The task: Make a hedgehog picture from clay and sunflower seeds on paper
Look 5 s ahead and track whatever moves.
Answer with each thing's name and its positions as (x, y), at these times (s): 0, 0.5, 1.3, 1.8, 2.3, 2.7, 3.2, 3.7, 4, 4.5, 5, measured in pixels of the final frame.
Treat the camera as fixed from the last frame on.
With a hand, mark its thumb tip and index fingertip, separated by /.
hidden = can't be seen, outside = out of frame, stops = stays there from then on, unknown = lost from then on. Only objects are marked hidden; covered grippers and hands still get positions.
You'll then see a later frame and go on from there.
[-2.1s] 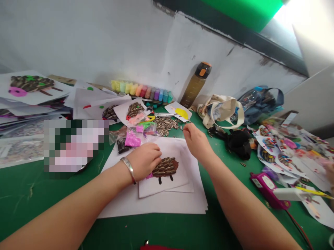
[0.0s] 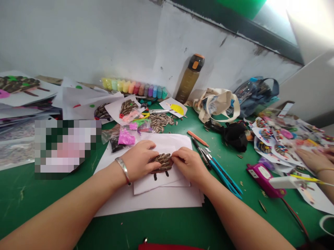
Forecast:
striped sunflower seed: hidden (172, 121) (175, 159) (172, 158) (170, 160) (173, 160) (172, 159) hidden hidden hidden hidden
right hand: (175, 157)/(172, 161) (176, 124)/(172, 126) (180, 161)/(176, 159) (178, 158)/(173, 160) (174, 161)/(171, 164) (177, 161)/(174, 163) (177, 158)/(174, 161) (172, 132)/(171, 134) (171, 131)/(169, 132) (173, 132)/(172, 134) (181, 125)/(176, 124)

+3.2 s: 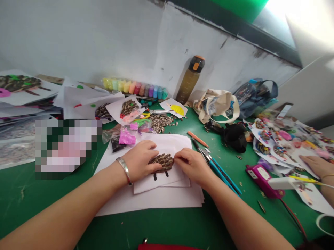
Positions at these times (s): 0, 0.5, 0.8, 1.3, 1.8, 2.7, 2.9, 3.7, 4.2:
striped sunflower seed: hidden hidden hidden hidden (176, 123) (181, 158) (177, 164) (175, 162) (174, 163)
right hand: (178, 158)/(174, 160) (172, 132)/(171, 134) (171, 131)/(169, 132) (174, 132)/(172, 134) (182, 126)/(176, 124) (185, 160)/(180, 158) (183, 165)/(178, 165) (180, 162)/(176, 163) (179, 163)/(173, 165)

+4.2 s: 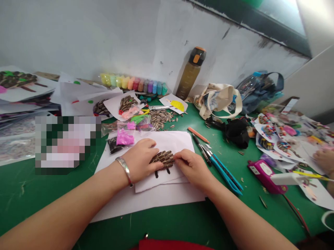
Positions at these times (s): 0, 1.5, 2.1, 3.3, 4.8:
small plastic bag of green clay: (139, 120) (139, 120) (139, 120) (138, 120) (153, 134)
left hand: (165, 163)/(157, 160) (165, 163)/(156, 160) (163, 162)/(155, 160) (138, 131)/(144, 130) (153, 142)/(156, 138)
right hand: (178, 160)/(172, 161) (183, 152)/(178, 154) (174, 125)/(170, 125) (174, 151)/(169, 153) (160, 134)/(158, 128)

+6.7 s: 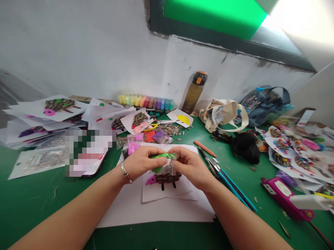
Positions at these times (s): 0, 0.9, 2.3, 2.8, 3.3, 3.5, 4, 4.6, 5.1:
small plastic bag of green clay: (164, 162) (166, 171) (154, 156) (153, 150) (151, 149) stops
left hand: (169, 161)/(171, 160) (173, 166)/(171, 171) (160, 148)/(158, 153) (159, 150)/(156, 154) (157, 148)/(155, 143) (159, 147)/(156, 140) (164, 145)/(163, 143) (156, 156)/(156, 157) (156, 157)/(156, 161)
right hand: (170, 163)/(168, 155) (175, 166)/(172, 166) (182, 148)/(179, 149) (181, 152)/(178, 149) (182, 146)/(179, 146) (181, 148)/(182, 153) (184, 145)/(181, 149) (180, 150)/(180, 154) (182, 148)/(181, 154)

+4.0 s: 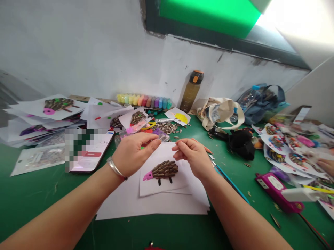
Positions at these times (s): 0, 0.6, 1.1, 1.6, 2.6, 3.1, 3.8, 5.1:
left hand: (159, 141)/(159, 140) (153, 152)/(153, 154) (152, 153)/(153, 158) (153, 155)/(153, 161) (155, 157)/(153, 164) (155, 157)/(152, 165) (155, 160)/(156, 163) (158, 166)/(160, 167)
right hand: (179, 142)/(177, 146) (176, 147)/(176, 151) (178, 145)/(177, 150) (178, 154)/(177, 152) (177, 164)/(171, 163) (178, 165)/(172, 166) stops

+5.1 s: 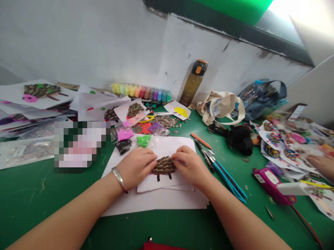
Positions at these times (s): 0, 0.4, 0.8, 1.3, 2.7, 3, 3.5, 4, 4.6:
small plastic bag of green clay: (145, 141) (145, 141) (145, 141) (145, 141) (158, 157) (158, 161) (158, 167) (158, 167) (157, 161)
left hand: (156, 161)/(159, 162) (156, 162)/(158, 163) (156, 162)/(159, 162) (155, 158)/(157, 159) (158, 155)/(158, 149) (159, 157)/(157, 153) (161, 158)/(158, 160) (163, 159)/(159, 161) (161, 154)/(157, 155)
right hand: (176, 160)/(171, 161) (176, 160)/(171, 163) (178, 162)/(173, 162) (178, 159)/(174, 161) (164, 155)/(162, 152) (161, 160)/(155, 153) (160, 164)/(159, 161) (165, 164)/(161, 162) (163, 157)/(159, 156)

